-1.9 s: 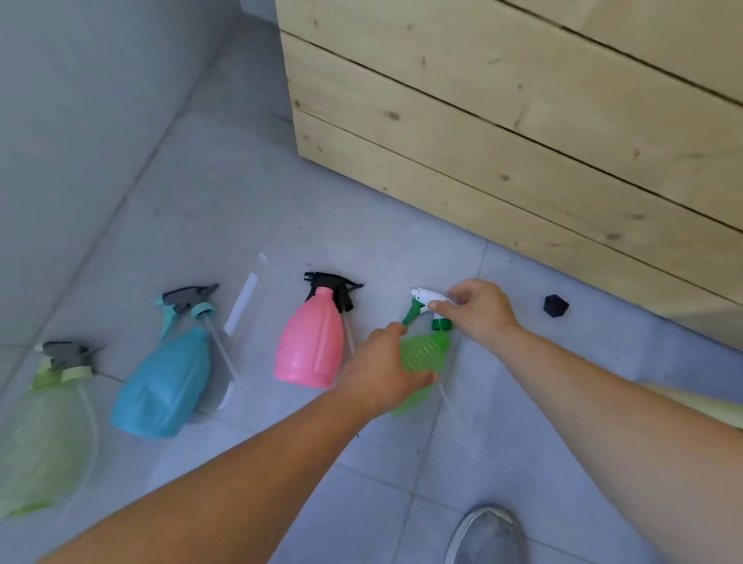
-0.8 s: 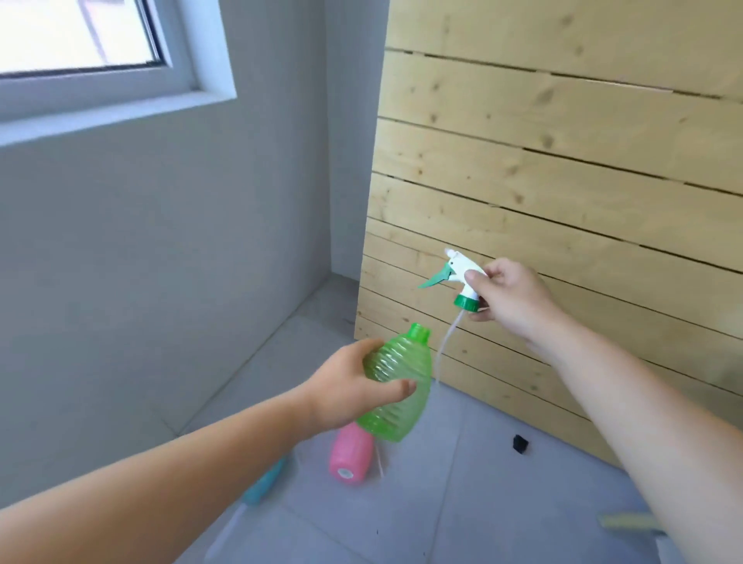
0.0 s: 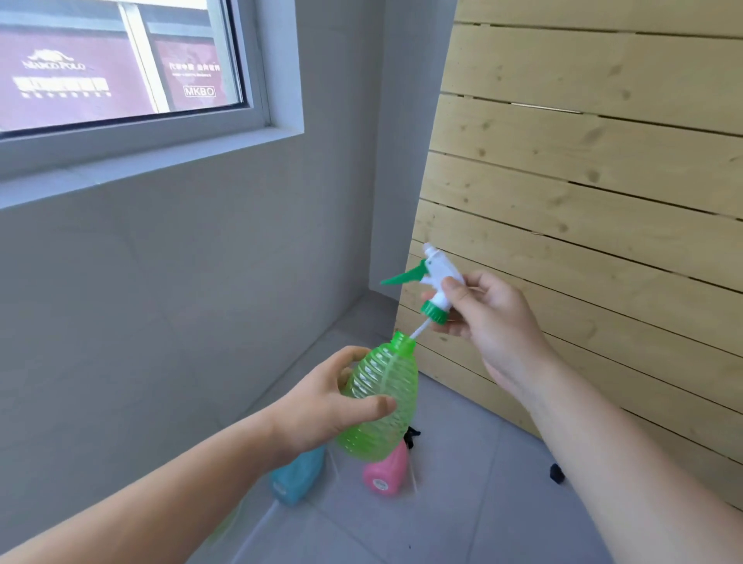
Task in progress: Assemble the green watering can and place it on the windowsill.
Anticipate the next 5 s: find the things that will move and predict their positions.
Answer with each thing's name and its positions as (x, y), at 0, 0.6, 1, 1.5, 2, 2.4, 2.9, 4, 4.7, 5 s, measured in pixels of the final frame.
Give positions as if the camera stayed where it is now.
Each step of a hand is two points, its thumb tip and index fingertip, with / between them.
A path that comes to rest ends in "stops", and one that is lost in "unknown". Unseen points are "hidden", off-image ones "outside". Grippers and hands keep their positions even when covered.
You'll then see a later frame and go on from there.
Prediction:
ribbed green bottle: (381, 398) (399, 403) (395, 404) (396, 400) (394, 404) (395, 405) (397, 405) (400, 390) (391, 368) (372, 331)
white and green spray head: (437, 277) (437, 305) (436, 303) (441, 304) (437, 310) (436, 310) (438, 314) (430, 293) (418, 279) (375, 233)
left hand: (391, 408)/(386, 368) (412, 404)/(412, 369) (408, 400)/(413, 368) (411, 391)/(416, 367) (409, 393)/(414, 370) (413, 397)/(411, 368) (416, 398)/(415, 369) (421, 379)/(415, 361) (415, 363)/(395, 333) (365, 306)/(376, 288)
right hand: (447, 281)/(443, 286) (428, 323)/(419, 310) (428, 334)/(415, 306) (425, 332)/(418, 311) (417, 335)/(417, 330) (416, 335)/(414, 323) (411, 322)/(412, 328) (427, 317)/(408, 309) (420, 304)/(408, 306) (398, 319)/(385, 302)

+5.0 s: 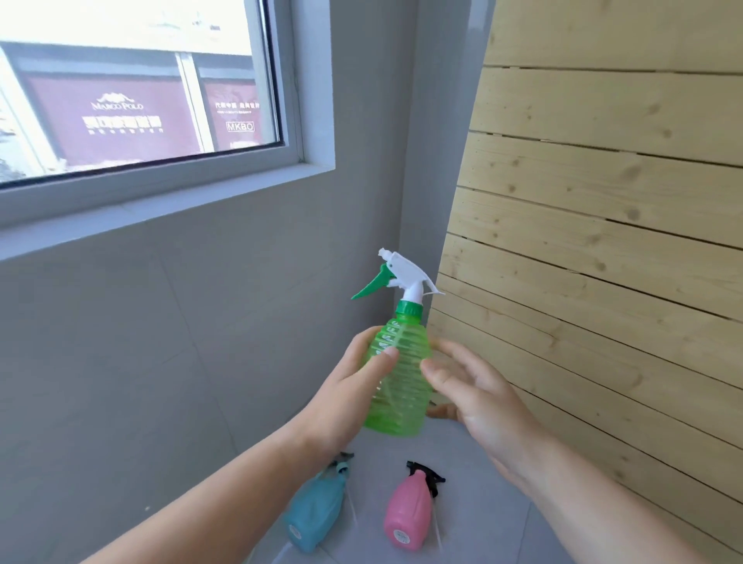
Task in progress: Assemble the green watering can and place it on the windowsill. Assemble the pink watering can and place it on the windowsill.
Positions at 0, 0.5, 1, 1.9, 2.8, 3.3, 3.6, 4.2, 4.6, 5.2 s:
ribbed green bottle: (398, 374) (323, 231) (253, 147) (244, 151) stops
white and green spray head: (404, 276) (333, 133) (234, 65) (226, 85) stops
pink bottle: (409, 512) (409, 512) (409, 512) (409, 512) (409, 512) (413, 511) (405, 515) (415, 505) (422, 437) (400, 444)
black spray head: (426, 476) (426, 476) (426, 476) (426, 476) (426, 476) (423, 473) (421, 477) (436, 469) (456, 378) (562, 280)
left hand: (391, 348)/(403, 330) (312, 229)/(312, 201) (248, 137)/(235, 122) (217, 137)/(191, 128) (404, 462)/(386, 455) (422, 500)/(397, 497) (414, 502)/(392, 502) (423, 491)/(406, 496) (438, 442)/(418, 424) (410, 483)/(399, 417)
right hand: (425, 364)/(412, 344) (332, 229)/(333, 192) (252, 131)/(257, 113) (263, 139)/(275, 128) (429, 449)/(428, 452) (423, 473)/(430, 476) (421, 482)/(438, 477) (431, 476)/(438, 476) (457, 391)/(455, 387) (554, 298)/(550, 300)

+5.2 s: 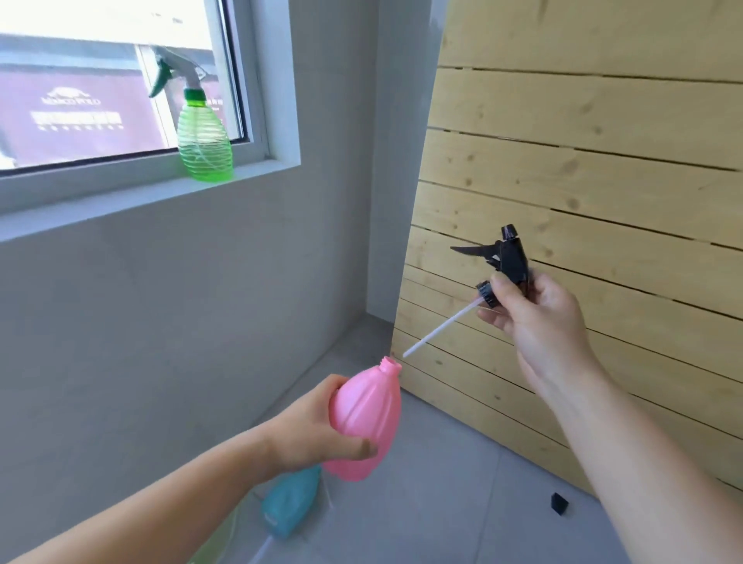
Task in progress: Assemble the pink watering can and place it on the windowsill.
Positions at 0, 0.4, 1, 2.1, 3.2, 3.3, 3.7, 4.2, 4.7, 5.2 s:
pink bottle: (365, 421) (380, 411) (389, 413) (390, 414) stops
black spray head: (505, 262) (428, 309) (427, 314) (418, 318) (423, 318) (422, 320) (419, 320) (420, 321) (419, 320) (414, 314)
left hand: (371, 452)/(362, 395) (389, 442)/(381, 385) (397, 421)/(403, 380) (391, 411)/(382, 393) (394, 392)/(391, 394) (404, 403)/(388, 392) (405, 402)/(387, 390) (417, 411)/(384, 390) (418, 404)/(396, 392) (410, 409)/(406, 392)
right hand: (497, 276)/(493, 279) (422, 326)/(419, 319) (423, 334)/(414, 330) (412, 342)/(411, 339) (417, 337)/(416, 337) (417, 339)/(415, 341) (413, 340)/(411, 341) (414, 338)/(412, 338) (416, 335)/(412, 337) (420, 325)/(406, 329)

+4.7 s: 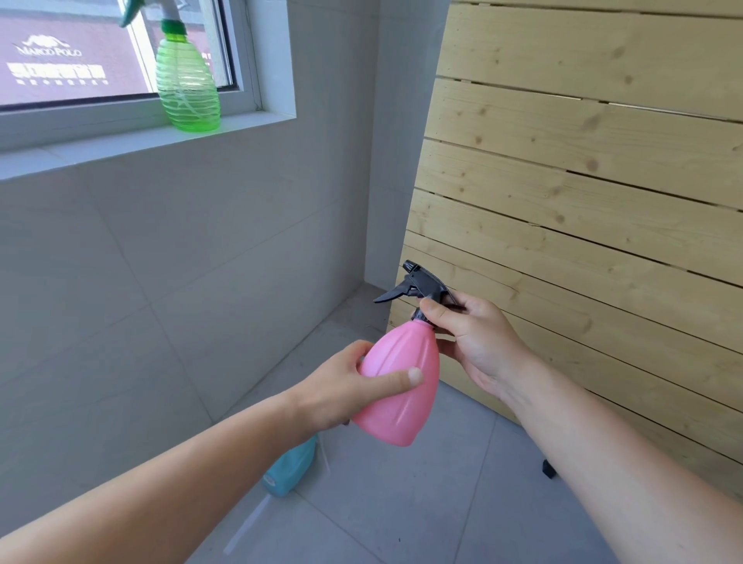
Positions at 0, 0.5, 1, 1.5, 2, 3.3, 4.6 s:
pink bottle: (398, 383) (395, 384) (387, 384) (389, 386) (374, 374) (121, 94) (110, 96)
black spray head: (423, 286) (418, 279) (409, 284) (410, 280) (392, 268) outside outside
left hand: (420, 373)/(396, 360) (412, 378)/(407, 360) (408, 389)/(382, 359) (404, 376)/(401, 356) (391, 368)/(377, 336) (85, 63)/(78, 63) (82, 81)/(30, 57)
right hand: (418, 302)/(414, 304) (424, 291)/(409, 295) (413, 298)/(405, 304) (415, 292)/(402, 295) (406, 289)/(394, 296) (106, 96)/(120, 46) (171, 129)/(183, 122)

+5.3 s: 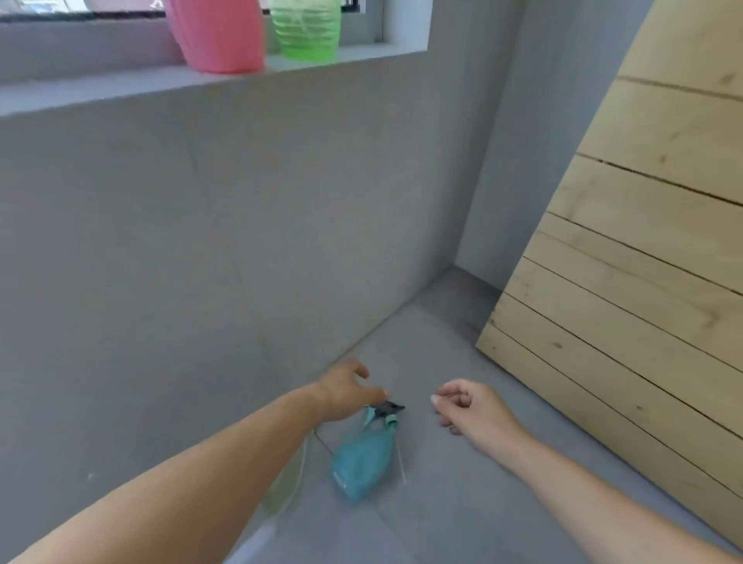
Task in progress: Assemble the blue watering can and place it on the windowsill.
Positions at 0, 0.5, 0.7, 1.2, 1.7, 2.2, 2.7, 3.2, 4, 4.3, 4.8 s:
blue bottle: (363, 462) (368, 462) (370, 461) (371, 466) (406, 427) (444, 436) (504, 482) (510, 474) (544, 472) (546, 464) (568, 475)
blue and grey spray head: (384, 410) (384, 410) (380, 407) (385, 413) (479, 323) (735, 240) (650, 335) (618, 336) (593, 317) (603, 308) (597, 310)
left hand: (389, 392)/(366, 378) (385, 457)/(357, 437) (390, 464)/(362, 443) (390, 463)/(369, 450) (430, 434)/(411, 397) (483, 460)/(456, 389) (544, 511)/(522, 419) (556, 494)/(529, 416) (568, 464)/(540, 433) (590, 467)/(544, 423) (583, 476)/(555, 453)
right hand: (433, 403)/(436, 402) (390, 412)/(402, 409) (376, 409)/(391, 402) (386, 421)/(397, 418) (481, 331)/(487, 329) (716, 252)/(721, 249) (643, 339)/(625, 330) (594, 370)/(576, 326) (581, 351)/(566, 330) (585, 341)/(570, 324) (589, 335)/(572, 323)

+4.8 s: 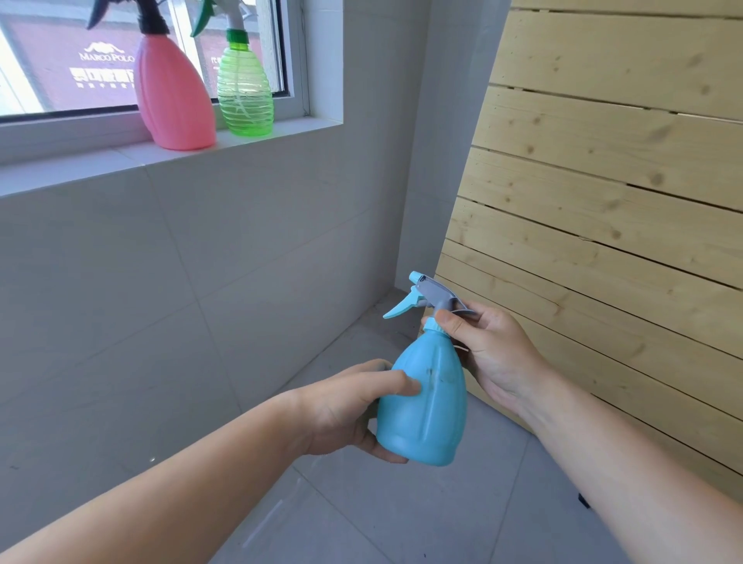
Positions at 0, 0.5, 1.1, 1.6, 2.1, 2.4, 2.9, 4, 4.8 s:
blue bottle: (423, 397) (422, 397) (416, 395) (417, 396) (417, 399) (415, 394) (409, 395) (220, 216) (40, 107)
blue and grey spray head: (432, 295) (431, 297) (434, 296) (430, 293) (426, 292) (429, 281) (425, 284) (195, 68) outside
left hand: (423, 390)/(423, 391) (418, 371)/(432, 390) (438, 373)/(421, 386) (432, 369)/(431, 388) (429, 379)/(435, 385) (430, 377)/(437, 391) (429, 381)/(424, 379) (203, 210)/(199, 203) (17, 98)/(18, 83)
right hand: (436, 313)/(428, 307) (434, 314)/(426, 308) (436, 310)/(428, 306) (434, 310)/(424, 303) (435, 307)/(427, 307) (440, 300)/(422, 296) (434, 305)/(423, 299) (231, 254)/(249, 172) (48, 122)/(64, 65)

